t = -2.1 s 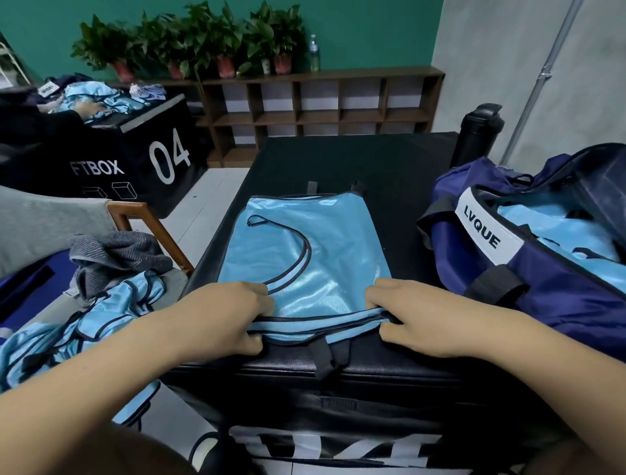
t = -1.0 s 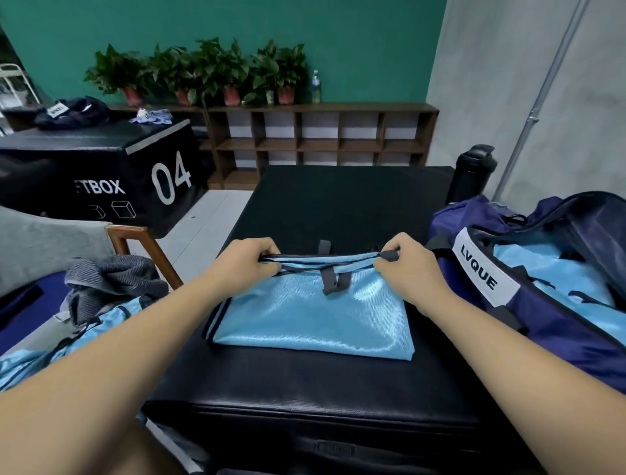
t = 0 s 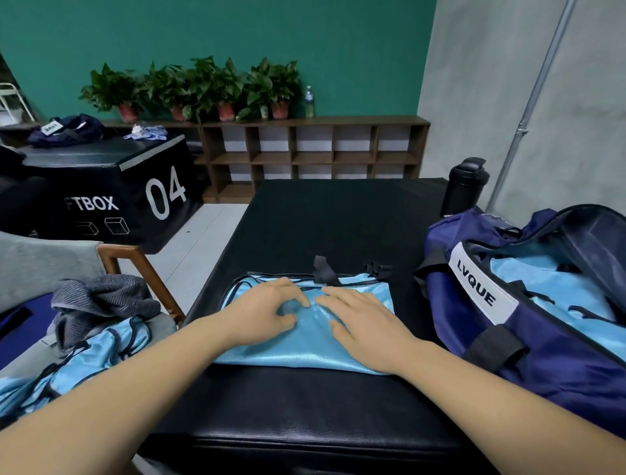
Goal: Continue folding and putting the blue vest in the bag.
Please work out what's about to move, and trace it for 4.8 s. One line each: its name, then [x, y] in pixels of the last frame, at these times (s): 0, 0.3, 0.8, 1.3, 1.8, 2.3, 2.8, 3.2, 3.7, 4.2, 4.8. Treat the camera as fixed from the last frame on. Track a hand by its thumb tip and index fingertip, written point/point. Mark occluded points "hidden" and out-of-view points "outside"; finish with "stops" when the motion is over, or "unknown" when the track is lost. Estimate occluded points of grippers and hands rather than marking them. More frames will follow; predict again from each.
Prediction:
light blue vest with black trim: [308, 325] [306, 323] [302, 320] [284, 318] [298, 317] [324, 327] [318, 317] [319, 317] [323, 316] [324, 351] [312, 343]
left hand: [295, 317]/[310, 306] [292, 314]/[298, 278] [244, 290]/[224, 302] [219, 287]/[210, 295] [273, 266]/[260, 268] [339, 294]/[326, 264] [300, 326]/[300, 317] [283, 367]/[288, 345] [287, 348]/[291, 343] [303, 320]/[296, 323] [292, 312]/[280, 317]
right hand: [333, 319]/[318, 297] [332, 314]/[333, 277] [343, 300]/[352, 265] [344, 309]/[338, 294] [351, 317]/[342, 314] [356, 292]/[351, 291] [328, 338]/[323, 322] [328, 377]/[323, 349] [328, 376]/[332, 351] [346, 317]/[357, 332] [345, 319]/[343, 305]

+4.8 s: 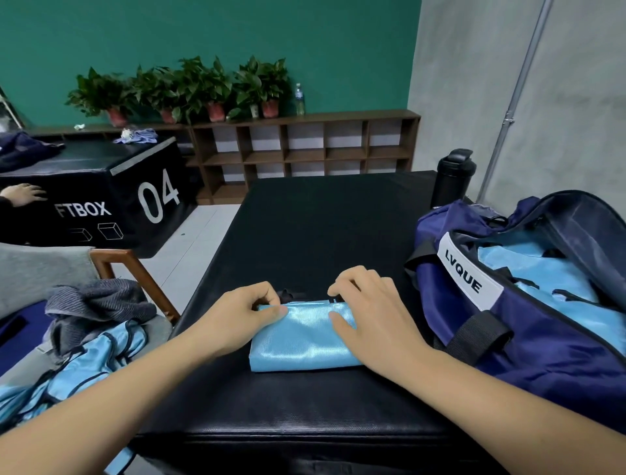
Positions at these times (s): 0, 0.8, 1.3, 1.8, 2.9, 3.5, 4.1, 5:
light blue vest with black trim: [305, 337] [316, 367] [347, 350] [548, 222] [512, 242] [533, 252] [522, 247] [526, 236]
navy LVQUE duffel bag: [530, 292] [530, 292] [530, 292] [530, 292] [545, 306] [554, 303] [567, 298] [577, 295]
left hand: [284, 307]/[273, 313] [295, 328]/[287, 326] [286, 287]/[284, 297] [405, 254]/[407, 254] [466, 199]/[460, 197] [509, 255]/[511, 229] [504, 244]/[514, 222] [533, 260]/[522, 221]
right hand: [336, 312]/[334, 298] [309, 357]/[333, 335] [335, 340]/[368, 316] [527, 213]/[575, 185] [525, 220]/[522, 203] [590, 175]/[580, 177] [595, 162]/[590, 165] [593, 169]/[589, 174]

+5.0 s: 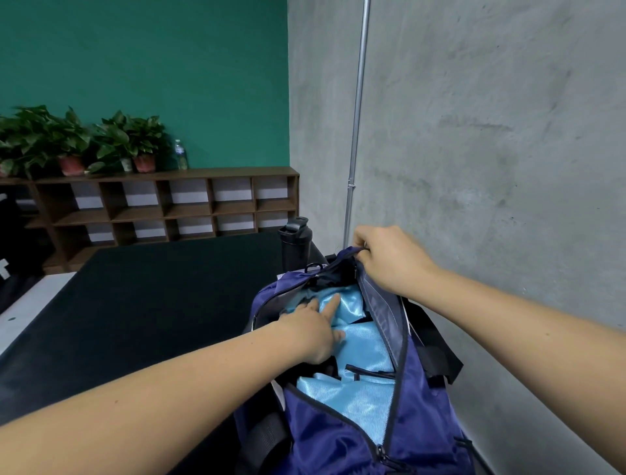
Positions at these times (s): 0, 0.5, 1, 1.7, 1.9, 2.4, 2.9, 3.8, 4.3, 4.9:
light blue vest with black trim: [337, 306] [349, 302] [347, 305] [314, 320] [314, 320] hidden hidden hidden hidden hidden
left hand: [343, 330]/[336, 290] [352, 311]/[344, 288] [341, 311]/[342, 301] [45, 413]/[60, 404] outside outside outside outside outside outside
right hand: [365, 248]/[362, 253] [359, 243]/[364, 249] [364, 254]/[364, 253] [136, 379]/[131, 376] [32, 460]/[29, 454] outside outside outside outside outside

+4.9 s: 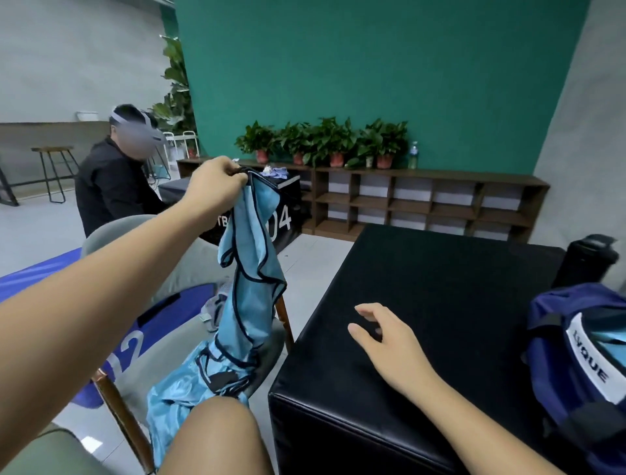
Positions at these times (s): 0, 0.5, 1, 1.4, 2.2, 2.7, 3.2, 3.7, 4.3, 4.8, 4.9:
light blue vest with black trim: [250, 274] [415, 286] [516, 322] [524, 349] [533, 350] [532, 342] [531, 337] [542, 338] [536, 332] [519, 360] [523, 359]
left hand: [243, 173]/[242, 177] [381, 140]/[380, 147] [454, 171]/[451, 190] [449, 202]/[439, 192] [483, 226]/[480, 205] [474, 196]/[462, 187] [526, 168]/[494, 159] [501, 168]/[486, 177] [503, 163]/[496, 176] [491, 192]/[479, 199] [491, 231]/[473, 234]
right hand: [352, 327]/[355, 310] [429, 234]/[432, 230] [531, 201]/[535, 208] [561, 230]/[568, 240] [513, 208]/[523, 210] [513, 233]/[514, 209] [506, 169]/[519, 191] [515, 175]/[526, 179] [531, 164]/[527, 174] [521, 181]/[499, 188] [521, 177]/[505, 187]

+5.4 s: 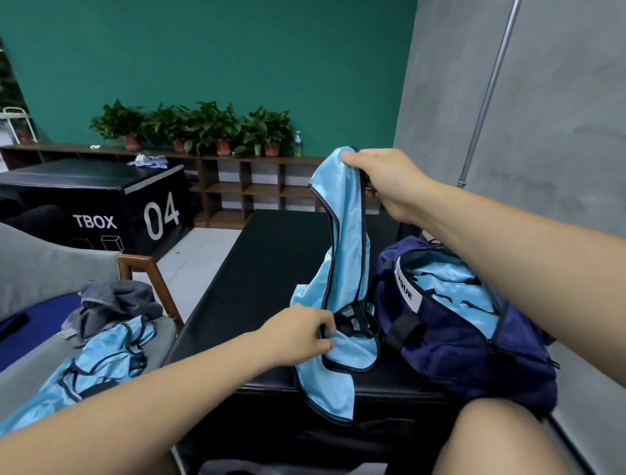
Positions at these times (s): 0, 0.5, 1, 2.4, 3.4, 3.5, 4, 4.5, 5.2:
light blue vest with black trim: [337, 289] [328, 276] [325, 281] [315, 261] [300, 220] [307, 222] [307, 221] [297, 217] [289, 238]
left hand: [331, 343]/[330, 335] [265, 319]/[250, 323] [227, 327]/[218, 317] [183, 120]/[197, 116] outside outside outside outside outside
right hand: [337, 154]/[345, 168] [366, 155]/[378, 168] [363, 154]/[367, 166] [414, 64]/[408, 82] outside outside outside outside outside

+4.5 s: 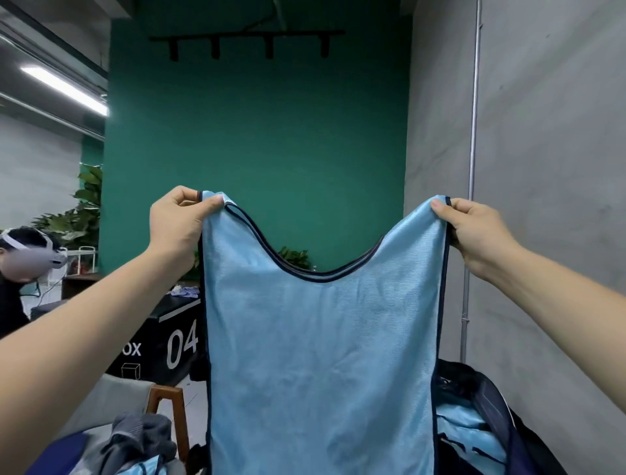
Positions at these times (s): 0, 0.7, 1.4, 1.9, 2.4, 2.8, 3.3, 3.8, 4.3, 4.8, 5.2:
light blue vest with black trim: [321, 364] [315, 379] [313, 433] [310, 443] [310, 424] [312, 417] [308, 439] [306, 442] [302, 447] [304, 454] [297, 461]
left hand: [225, 198]/[208, 205] [222, 200]/[206, 212] [247, 298]/[244, 302] [261, 321]/[259, 322] [263, 304]/[263, 306] [256, 317]/[257, 318] [245, 360]/[245, 365] [244, 430]/[226, 450] [238, 437]/[223, 441] [247, 429]/[233, 433] [236, 438]/[223, 437]
right hand: [432, 203]/[427, 210] [429, 204]/[427, 217] [383, 297]/[384, 304] [372, 323]/[377, 328] [374, 311]/[379, 316] [374, 320]/[376, 321] [365, 383]/[375, 396] [364, 455]/[390, 467] [368, 463]/[388, 469] [375, 453]/[381, 445] [370, 474]/[370, 454]

